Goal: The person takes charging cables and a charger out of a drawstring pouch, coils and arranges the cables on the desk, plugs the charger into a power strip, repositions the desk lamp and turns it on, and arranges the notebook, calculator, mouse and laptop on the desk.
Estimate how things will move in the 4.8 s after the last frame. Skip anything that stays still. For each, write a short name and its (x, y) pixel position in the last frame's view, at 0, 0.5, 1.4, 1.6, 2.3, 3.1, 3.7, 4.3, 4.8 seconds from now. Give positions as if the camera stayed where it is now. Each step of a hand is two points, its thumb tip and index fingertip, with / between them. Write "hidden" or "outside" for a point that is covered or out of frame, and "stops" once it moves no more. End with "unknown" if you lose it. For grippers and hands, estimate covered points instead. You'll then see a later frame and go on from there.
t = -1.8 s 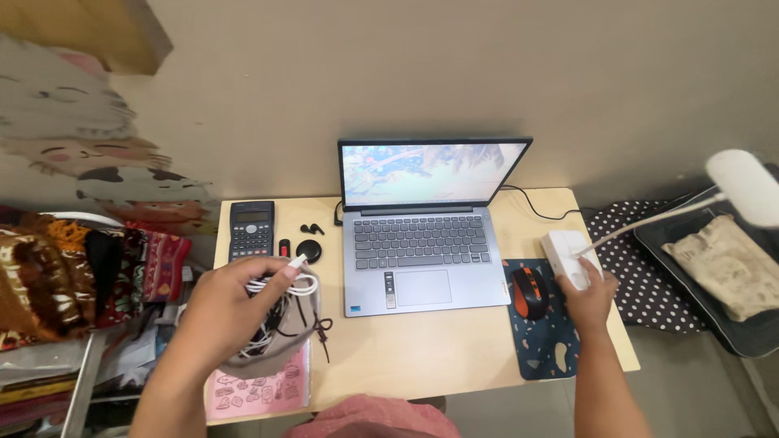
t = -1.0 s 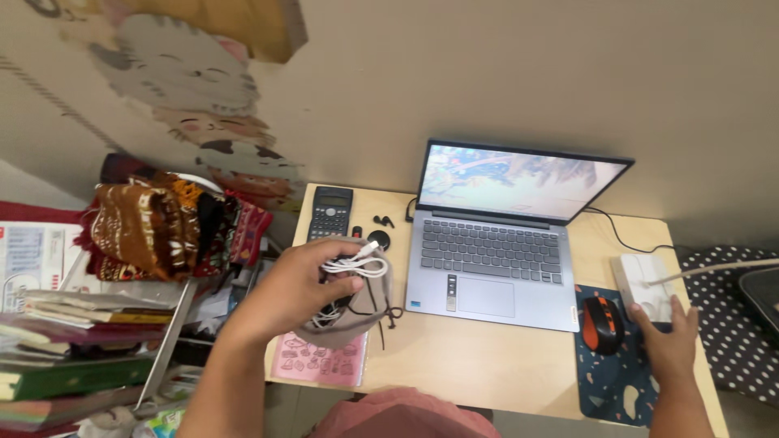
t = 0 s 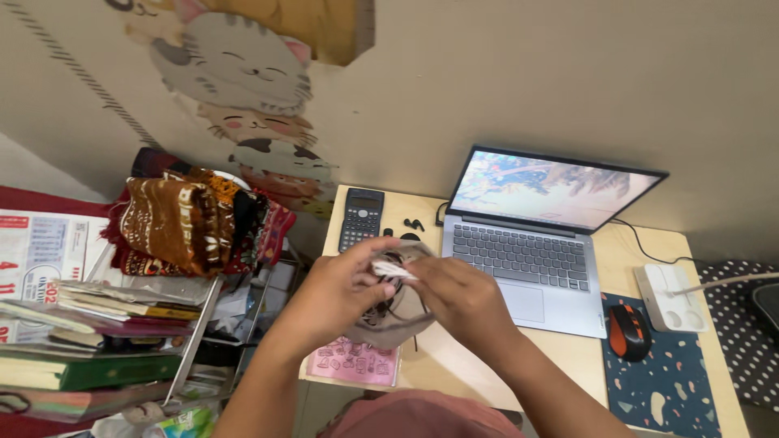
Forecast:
grey drawstring pouch: (392, 307) (376, 294) (378, 323) stops
small bundled white cable: (392, 269) (411, 247) (420, 242) (425, 250) (414, 257) (478, 271) (442, 287) (478, 279) (433, 311)
short black USB cable: hidden (390, 253) (394, 226) (395, 216) (379, 187) (398, 203) (409, 198) (404, 183) (397, 204)
left hand: (397, 290)/(402, 245) (367, 273)/(366, 255) (407, 247)/(397, 258) (358, 217)/(376, 239) (342, 218)/(362, 233) (373, 223)/(391, 243) (376, 214)/(393, 240) (362, 195)/(378, 190) (365, 181)/(384, 186)
right hand: (407, 280)/(409, 264) (428, 255)/(428, 241) (445, 250)/(446, 238) (442, 253)/(440, 242) (443, 247)/(432, 244) (497, 243)/(484, 250) (404, 243)/(398, 239) (441, 229)/(430, 242) (397, 266)/(401, 277)

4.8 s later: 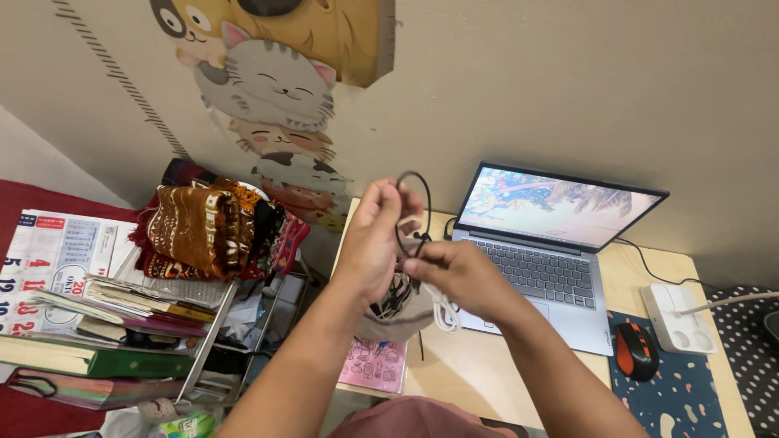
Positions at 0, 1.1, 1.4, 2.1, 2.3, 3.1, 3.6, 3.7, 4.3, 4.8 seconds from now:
grey drawstring pouch: (399, 310) (399, 310) (399, 310) (402, 276) (405, 280) (393, 299) (384, 305) (381, 304) (403, 299) (415, 314)
small bundled white cable: (444, 310) (496, 272) (478, 284) (483, 339) (451, 361) stops
short black USB cable: (415, 207) (451, 188) (434, 193) (467, 308) (460, 313) (454, 304) (447, 293) hidden hidden hidden
coiled white charging cable: hidden hidden hidden (394, 279) (394, 279) (382, 283) (376, 285) (375, 285) (448, 227) (446, 214)
left hand: (387, 184)/(404, 190) (423, 223)/(448, 233) (437, 240)/(432, 243) (372, 268)/(378, 263) (369, 269)/(382, 262) (366, 272)/(380, 261) (358, 274)/(372, 262) (357, 270)/(370, 261) (382, 266)/(389, 244) (423, 256)/(426, 208)
right hand: (412, 265)/(416, 277) (465, 225)/(459, 234) (450, 238)/(438, 229) (474, 310)/(470, 312) (450, 337)/(446, 335) (383, 302)/(381, 297) (379, 301)/(378, 293) (394, 299)/(389, 292) (482, 217)/(481, 232) (489, 203)/(478, 209)

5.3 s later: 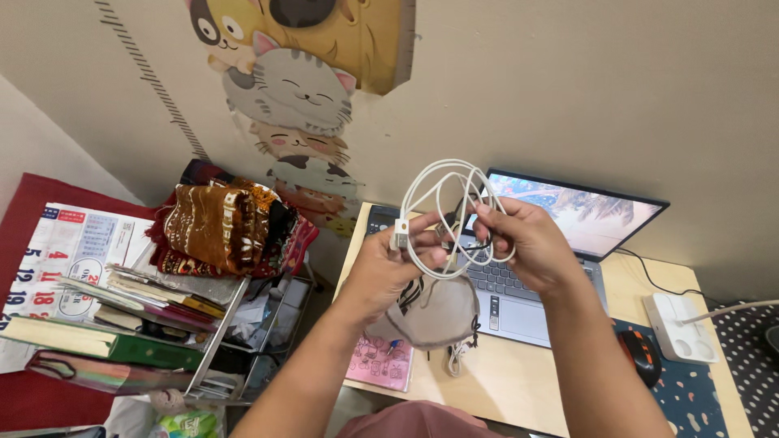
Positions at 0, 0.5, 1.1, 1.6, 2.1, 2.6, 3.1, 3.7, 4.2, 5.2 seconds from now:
coiled white charging cable: (447, 218) (434, 223) (440, 222) (434, 220) (443, 214) (450, 204) (580, 116) (566, 144) (530, 207) (500, 349)
thin white charging cable: hidden hidden hidden hidden hidden hidden (495, 190) (438, 191) (459, 264) (506, 324)
left hand: (442, 258)/(443, 215) (457, 259)/(449, 213) (453, 245)/(448, 204) (442, 236)/(435, 203) (439, 234)/(440, 207) (427, 237)/(434, 213) (432, 269)/(436, 266) (423, 243)/(433, 243) (424, 245)/(434, 242) (496, 288)/(499, 302)
right hand: (485, 207)/(473, 214) (457, 213)/(444, 219) (472, 214)/(458, 219) (470, 216)/(457, 222) (487, 210)/(471, 213) (500, 205)/(484, 203) (621, 143)/(607, 145) (606, 164)/(593, 165) (572, 220)/(559, 216) (518, 341)/(513, 334)

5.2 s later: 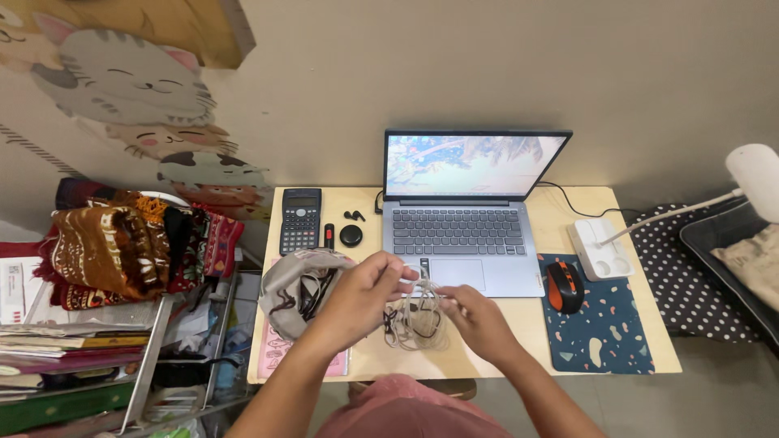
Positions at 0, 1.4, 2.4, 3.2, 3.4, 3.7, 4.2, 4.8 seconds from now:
coiled white charging cable: (417, 322) (433, 330) (431, 323) (442, 328) (443, 325) (429, 324) stops
thin white charging cable: (424, 294) (505, 265) (471, 253) (507, 240) (588, 227) (594, 233) (521, 261) (504, 272)
left hand: (396, 264)/(406, 276) (428, 302)/(423, 301) (428, 306)/(421, 271) (451, 300)/(453, 292) (444, 307)/(446, 299) (417, 292)/(417, 290) (381, 289)/(382, 285) (379, 319)/(373, 315)
right hand: (444, 306)/(442, 299) (568, 214)/(551, 206) (504, 253)/(505, 250) (561, 233)/(548, 239) (648, 212)/(629, 220) (656, 212)/(640, 220) (555, 267)/(552, 266) (498, 309)/(503, 294)

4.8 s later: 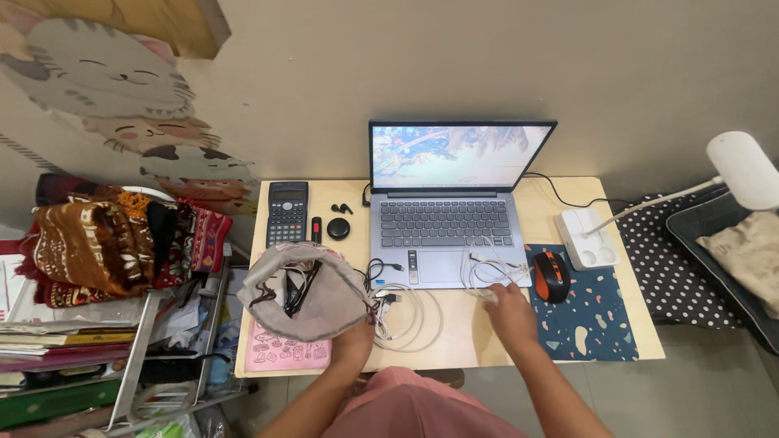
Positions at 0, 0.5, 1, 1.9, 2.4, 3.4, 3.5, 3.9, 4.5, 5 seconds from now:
grey drawstring pouch: (306, 292) (306, 292) (306, 292) (306, 292) (306, 292) (289, 288) (289, 284) (297, 287) (278, 281) (439, 274)
coiled white charging cable: (410, 319) (410, 319) (409, 327) (428, 323) (432, 277) (204, 324) (202, 315) hidden hidden hidden
left hand: (368, 316)/(363, 311) (375, 297)/(361, 272) (406, 321)/(376, 301) (425, 308)/(425, 314) (448, 305)/(428, 285) (240, 311)/(232, 271) (245, 313)/(237, 271) (243, 290)/(248, 259) (225, 258)/(216, 230) (399, 271)/(363, 213)
right hand: (487, 305)/(492, 289) (454, 313)/(459, 303) (410, 318)/(429, 301) (423, 303)/(429, 289) (433, 259)/(441, 260) (295, 322)/(299, 310) (296, 316)/(302, 304) (266, 295)/(262, 280) (338, 273)/(336, 262) (493, 237)/(495, 226)

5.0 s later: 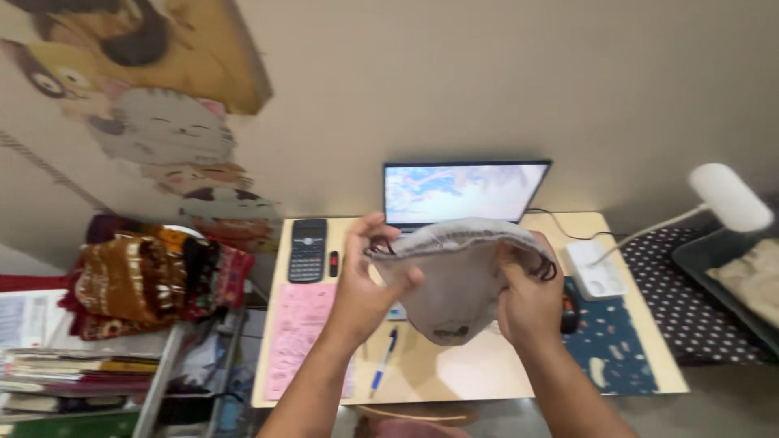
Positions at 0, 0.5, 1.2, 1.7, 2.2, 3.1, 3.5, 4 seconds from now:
grey drawstring pouch: (455, 280) (620, 322) (738, 361) outside outside outside hidden hidden
pink patterned notebook: (304, 341) (304, 341) (304, 341) (304, 341) (304, 341) (304, 341) (304, 341) (371, 308)
blue and white pen: (385, 361) (385, 361) (385, 361) (385, 361) (385, 361) (385, 361) (385, 361) (426, 307)
left hand: (421, 273)/(389, 225) (576, 300)/(582, 301) (748, 310)/(753, 331) outside outside outside (628, 327)/(624, 327) (436, 334)/(434, 339)
right hand: (502, 247)/(504, 238) (689, 288)/(682, 279) (757, 367)/(771, 347) outside outside outside (632, 287)/(628, 281) (437, 321)/(442, 319)

